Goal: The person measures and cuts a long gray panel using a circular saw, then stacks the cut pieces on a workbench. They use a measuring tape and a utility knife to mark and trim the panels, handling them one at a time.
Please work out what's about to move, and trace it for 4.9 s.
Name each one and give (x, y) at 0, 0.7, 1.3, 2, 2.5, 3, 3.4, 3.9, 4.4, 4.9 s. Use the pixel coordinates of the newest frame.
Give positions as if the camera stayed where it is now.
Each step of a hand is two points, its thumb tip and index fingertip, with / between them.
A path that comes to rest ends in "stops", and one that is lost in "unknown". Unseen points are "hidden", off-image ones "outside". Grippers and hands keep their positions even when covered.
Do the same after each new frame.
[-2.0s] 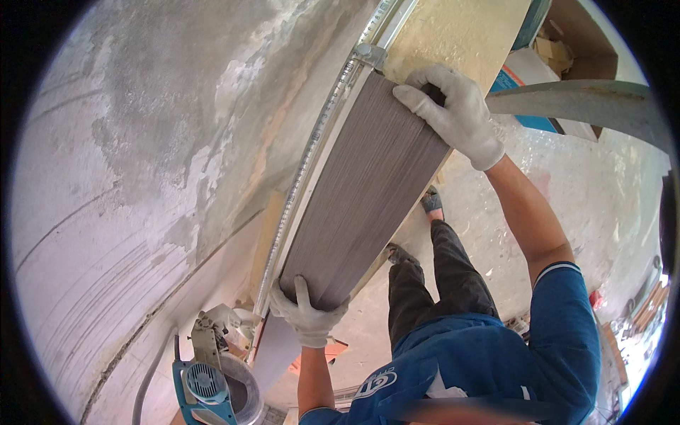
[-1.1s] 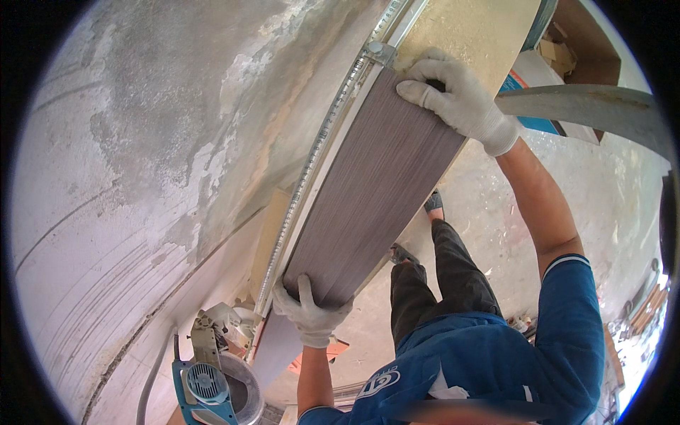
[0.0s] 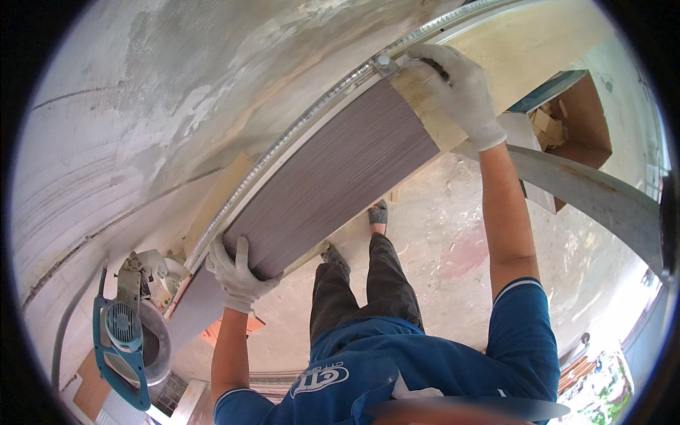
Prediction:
small metal stop block: (387, 65) (400, 57) hidden hidden hidden hidden hidden (397, 59) stops
right hand: (414, 60)/(413, 48) (393, 60)/(412, 56) (381, 74)/(394, 69) (371, 63)/(383, 53) (377, 63)/(394, 59) (395, 58)/(390, 53) (393, 55)/(397, 49) (392, 55)/(410, 53) (385, 54)/(405, 51) (391, 70)/(404, 54)

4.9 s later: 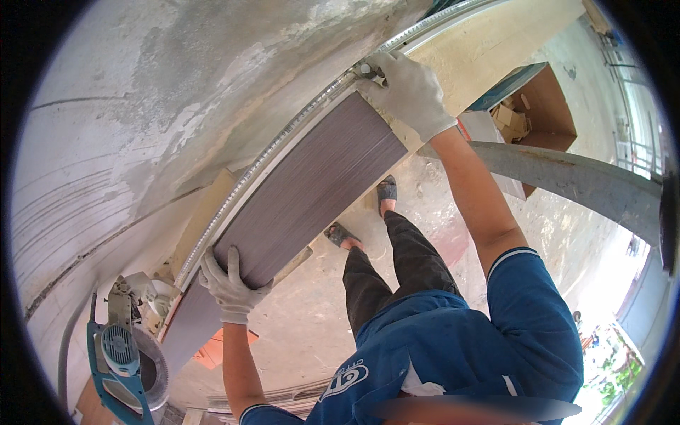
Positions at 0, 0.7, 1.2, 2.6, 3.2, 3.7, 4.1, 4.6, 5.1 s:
small metal stop block: (364, 71) (402, 46) (399, 47) (399, 55) stops
right hand: (360, 83)/(372, 68) (395, 56)/(408, 42) (393, 57)/(403, 42) (402, 48)/(401, 42) (387, 39)/(398, 34) (389, 47)/(401, 36) (399, 39)/(388, 31) (395, 46)/(406, 40) (399, 44)/(394, 31)

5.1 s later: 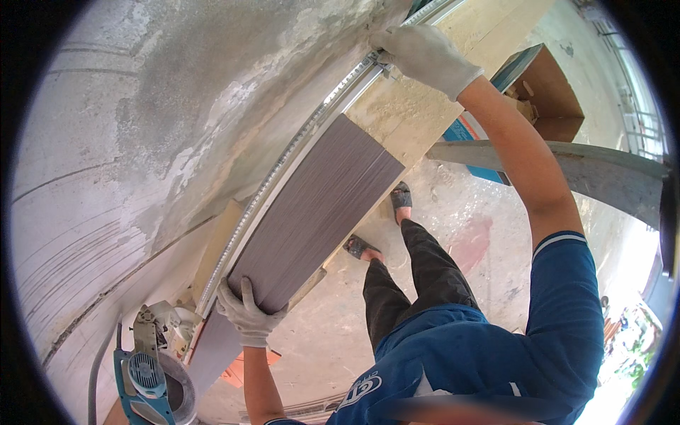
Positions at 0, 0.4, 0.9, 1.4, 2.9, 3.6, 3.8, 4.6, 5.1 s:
long gray wood-grain panels: (293, 231) (294, 230) (295, 229) (292, 229) (295, 238) (234, 330) (223, 349) (220, 322) (220, 337)
left hand: (281, 299)/(245, 277) (281, 298)/(246, 277) (281, 299)/(246, 276) (283, 299)/(250, 271) (315, 271)/(276, 237) (283, 333)/(248, 341) (267, 374)/(254, 376) (211, 378)/(220, 365) (204, 369)/(206, 357)
right hand: (384, 53)/(376, 40) (385, 46)/(380, 42) (383, 53)/(391, 45) (379, 146)/(392, 137) (388, 46)/(371, 38) (376, 36)/(376, 11) (349, 173)/(348, 135) (297, 243)/(320, 219) (317, 232)/(332, 218)

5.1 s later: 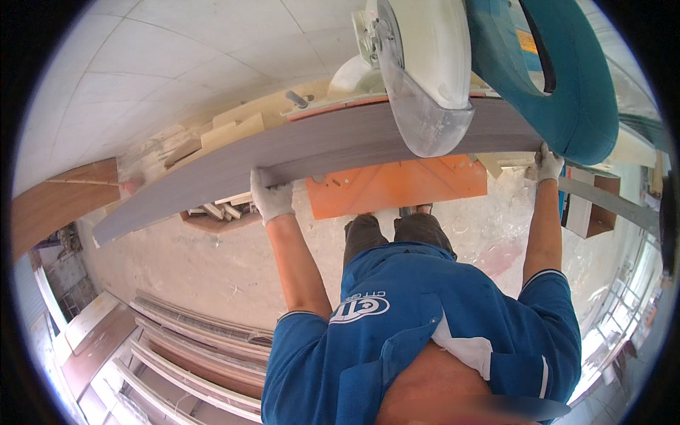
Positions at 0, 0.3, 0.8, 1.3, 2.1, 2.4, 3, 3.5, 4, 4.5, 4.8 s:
long gray wood-grain panels: (361, 138) (360, 137) (432, 118) (434, 108) (422, 107) (410, 116) (397, 122) (388, 120) (508, 122) (524, 125) (524, 124)
left hand: (252, 168)/(260, 159) (256, 165)/(261, 157) (302, 173)/(280, 150) (288, 174)/(266, 144) (274, 167)/(263, 146) (303, 170)/(293, 147) (333, 164)/(325, 129) (354, 172)/(346, 136) (540, 148)/(543, 120) (543, 132)/(541, 109) (546, 135)/(539, 109)
right hand: (542, 141)/(550, 143) (542, 139)/(545, 140) (532, 137)/(538, 143) (528, 136)/(532, 141) (525, 135)/(529, 140) (528, 134)/(531, 139) (611, 69)/(596, 55) (525, 204)/(534, 198) (622, 207)/(628, 201) (639, 212)/(643, 207) (639, 208)/(643, 209)

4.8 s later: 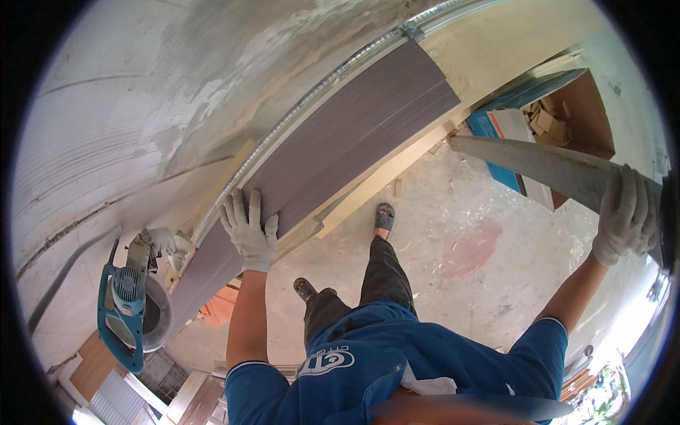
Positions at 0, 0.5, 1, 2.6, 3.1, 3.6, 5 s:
long gray wood-grain panels: (300, 178) (302, 174) (302, 169) (287, 191) (211, 268) (199, 278) (195, 283)
teal miter saw: (130, 304) (130, 304) (130, 304) (130, 304) (130, 304) (130, 304) (171, 318)
left hand: (276, 214)/(255, 190) (273, 219)/(251, 193) (271, 220)/(247, 195) (274, 219)/(255, 193) (250, 292)/(230, 280) (205, 293)/(190, 285) (210, 292)/(187, 280)
right hand: (618, 164)/(627, 165) (615, 170)/(626, 173) (610, 176)/(622, 176) (616, 169)/(630, 169) (590, 153)/(598, 128) (104, 345)/(102, 313) (173, 335)/(184, 316)

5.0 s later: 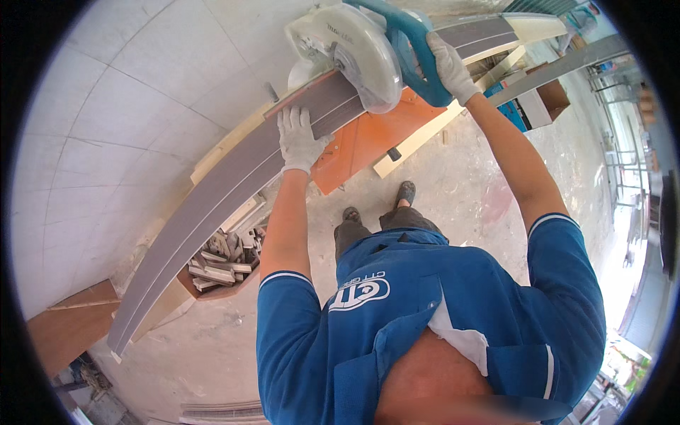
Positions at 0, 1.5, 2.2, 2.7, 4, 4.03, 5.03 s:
long gray wood-grain panels: (303, 125) (272, 151) (232, 192) (214, 212) (211, 269) (211, 271) (591, 227)
teal miter saw: (374, 53) (370, 6) stops
left hand: (330, 135)/(305, 107) (323, 141)/(304, 109) (169, 266)/(177, 262) (169, 268)/(174, 259) (163, 321)/(163, 310) (162, 324)/(162, 313) (564, 415)/(585, 405)
right hand: (430, 35)/(415, 50) (374, 109)/(363, 93) (331, 140)/(342, 126) (227, 198)/(222, 174) (232, 256)/(237, 223) (237, 262)/(239, 226) (587, 254)/(613, 239)

